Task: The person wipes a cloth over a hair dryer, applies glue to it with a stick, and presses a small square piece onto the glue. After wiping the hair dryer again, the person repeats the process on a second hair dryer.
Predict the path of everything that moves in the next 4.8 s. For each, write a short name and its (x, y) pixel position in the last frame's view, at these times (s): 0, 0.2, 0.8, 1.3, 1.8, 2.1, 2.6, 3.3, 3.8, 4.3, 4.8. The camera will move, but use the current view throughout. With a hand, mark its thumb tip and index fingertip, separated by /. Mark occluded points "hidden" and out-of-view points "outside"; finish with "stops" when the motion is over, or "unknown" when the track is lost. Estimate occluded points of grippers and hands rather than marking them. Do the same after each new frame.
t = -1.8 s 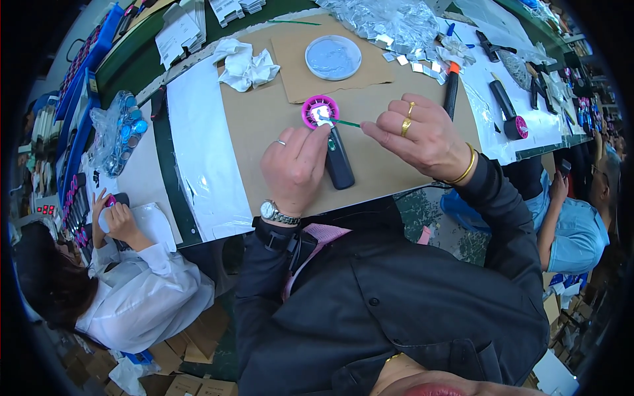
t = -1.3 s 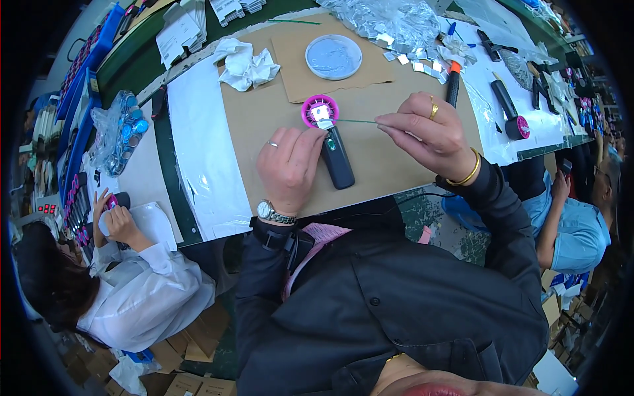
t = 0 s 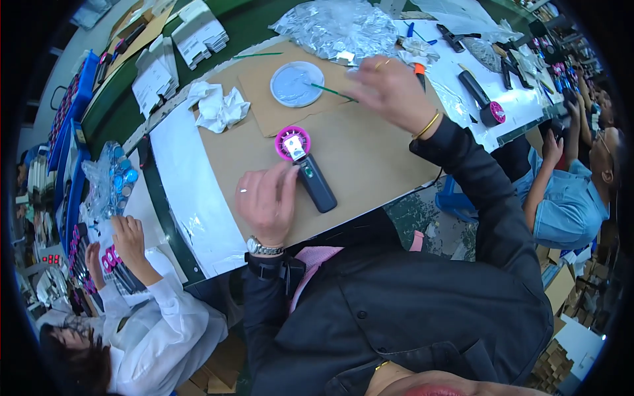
small silver square piece: hidden hidden (355, 58) (323, 102) (291, 141) (291, 143) (295, 146) stops
left hand: (292, 170)/(284, 163) (282, 169)/(272, 159) (284, 167)/(267, 154) (298, 160)/(265, 131) (303, 167)/(271, 127) (302, 166)/(271, 128) (302, 166)/(271, 129) (304, 162)/(275, 130) (306, 162)/(279, 132) (307, 163)/(281, 137) (306, 159)/(282, 141)
right hand: (355, 84)/(353, 75) (376, 63)/(375, 56) (358, 59)/(353, 54) (333, 92)/(326, 91) (295, 134)/(294, 126) (296, 137)/(297, 132) (298, 136)/(299, 133) (295, 136)/(299, 126) (296, 145)/(304, 132) stops

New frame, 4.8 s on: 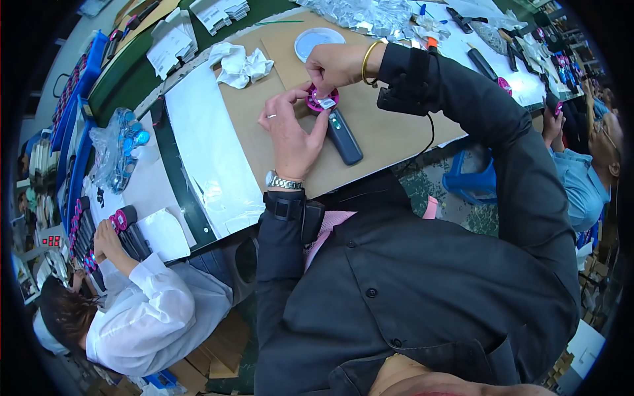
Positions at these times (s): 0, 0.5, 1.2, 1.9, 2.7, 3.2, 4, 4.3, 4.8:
cloth-wrapped hammer with orange and black handle: (432, 44) (432, 44) (432, 44) (431, 44) (455, 64) (403, 106) (402, 101) (396, 103) (401, 98)
left hand: (327, 113)/(305, 93) (328, 116)/(306, 98) (327, 115)/(307, 97) (336, 121)/(299, 86) (339, 121)/(301, 77) (342, 116)/(302, 71) (340, 116)/(297, 65) stops
right hand: (316, 99)/(326, 87) (320, 98)/(322, 81) (319, 98)/(321, 81) (425, 57)/(437, 50) (456, 79)/(449, 63) (425, 123)/(404, 97) (423, 119)/(400, 94) (424, 114)/(402, 92) (425, 113)/(404, 86)

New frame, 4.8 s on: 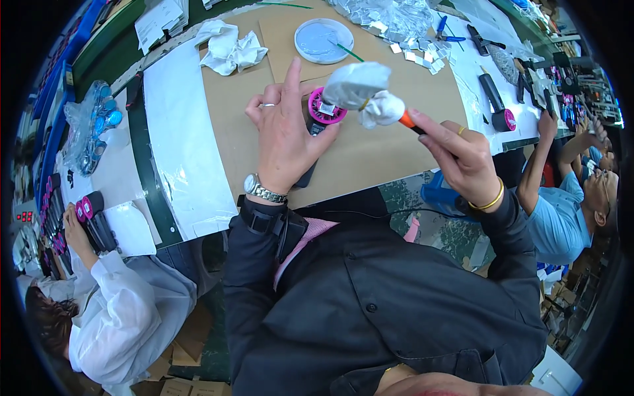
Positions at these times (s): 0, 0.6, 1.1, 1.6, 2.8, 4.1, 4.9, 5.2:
cloth-wrapped hammer with orange and black handle: (408, 120) (402, 124) (418, 119) (400, 123) (404, 126) (404, 129) (431, 115) (475, 81)
left hand: (335, 124)/(298, 61) (335, 123)/(300, 60) (333, 124)/(298, 61) (333, 124)/(299, 61) (330, 125)/(301, 67) (261, 79)/(258, 67) (264, 101)/(265, 93) (251, 101)/(255, 94)
right hand: (429, 141)/(416, 109) (425, 144)/(408, 116) (432, 142)/(422, 110) (422, 143)/(406, 115) (424, 137)/(401, 119) (416, 146)/(396, 122) (424, 147)/(421, 111) (462, 97)/(465, 84)

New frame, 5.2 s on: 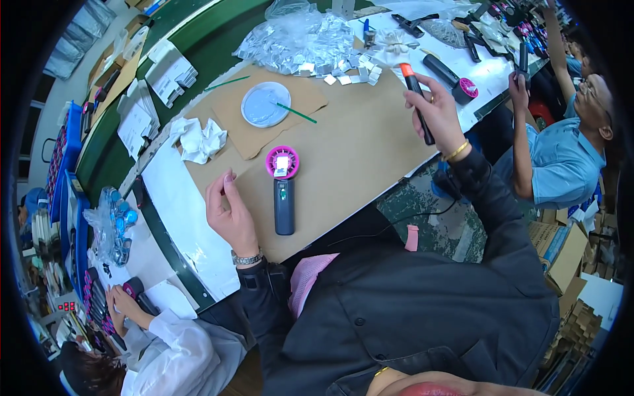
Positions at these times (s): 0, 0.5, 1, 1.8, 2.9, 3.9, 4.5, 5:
black hair dryer with pink round head: (283, 190) (283, 190) (283, 190) (284, 189) (287, 189) (294, 189) (296, 188) (299, 191)
cloth-wrapped hammer with orange and black handle: (407, 72) (393, 47) (384, 45) stops
left hand: (228, 180)/(229, 172) (230, 189)/(231, 181) (231, 189)/(233, 182) (279, 187)/(252, 139) (289, 178)/(261, 136) (291, 178)/(264, 139) (295, 178)/(268, 144) (299, 181)/(269, 143)
right hand: (405, 94)/(406, 78) (387, 59)/(392, 51) (380, 58)/(385, 50) (298, 181)/(298, 166) (289, 166)/(287, 153) (289, 163)/(288, 152) (300, 168)/(286, 161) (308, 123)/(305, 104)

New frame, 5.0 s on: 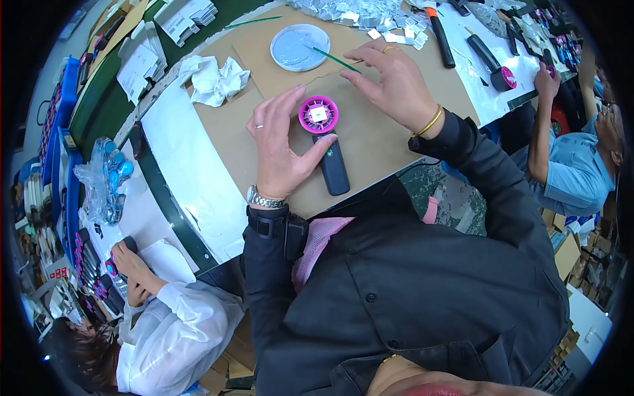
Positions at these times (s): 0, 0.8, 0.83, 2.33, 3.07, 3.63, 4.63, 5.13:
black hair dryer with pink round head: (327, 147) (329, 169) (331, 174) (322, 144) (329, 142) stops
thin green glue stick: (337, 60) (337, 60) (337, 60) (337, 60) (336, 57) (334, 35) (333, 21) (357, 100)
left hand: (330, 136)/(304, 88) (365, 197)/(295, 126) (369, 202)/(303, 127) (283, 132)/(261, 108) (321, 124)/(295, 91) (323, 132)/(304, 94) (323, 130)/(290, 87) (323, 127)/(289, 84)
right hand: (349, 74)/(348, 54) (341, 190)/(331, 102) (343, 199)/(334, 106) (446, 71)/(420, 134) (337, 62)/(346, 53) (341, 36)/(345, 33) (365, 25)/(357, 33) (392, 106)/(389, 95)

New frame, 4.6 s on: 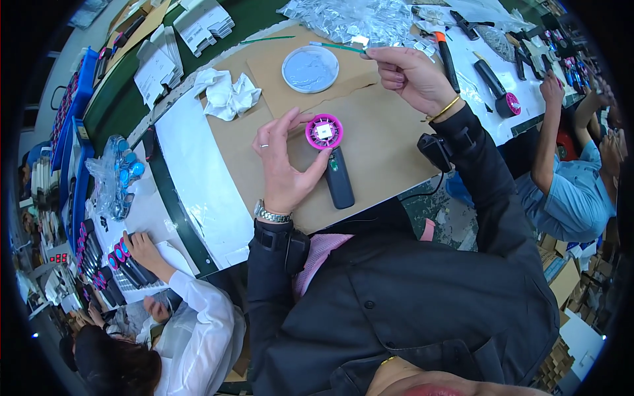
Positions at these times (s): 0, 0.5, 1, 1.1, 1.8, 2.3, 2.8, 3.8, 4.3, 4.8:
black hair dryer with pink round head: (333, 161) (334, 160) (334, 160) (334, 160) (333, 161) (334, 160) (338, 153) (331, 162) (325, 152) (192, 220)
thin green glue stick: (342, 47) (359, 127) (348, 141) (347, 140) (351, 143) (359, 125) (346, 68) (346, 78) stops
right hand: (373, 51)/(365, 58) (393, 133)/(391, 123) (387, 155)/(372, 149) (388, 158)/(371, 150) (386, 156)/(376, 153) (385, 133)/(379, 127) (366, 81)/(358, 74) (411, 139)/(415, 128) (405, 150)/(406, 141) (432, 137)/(438, 144)

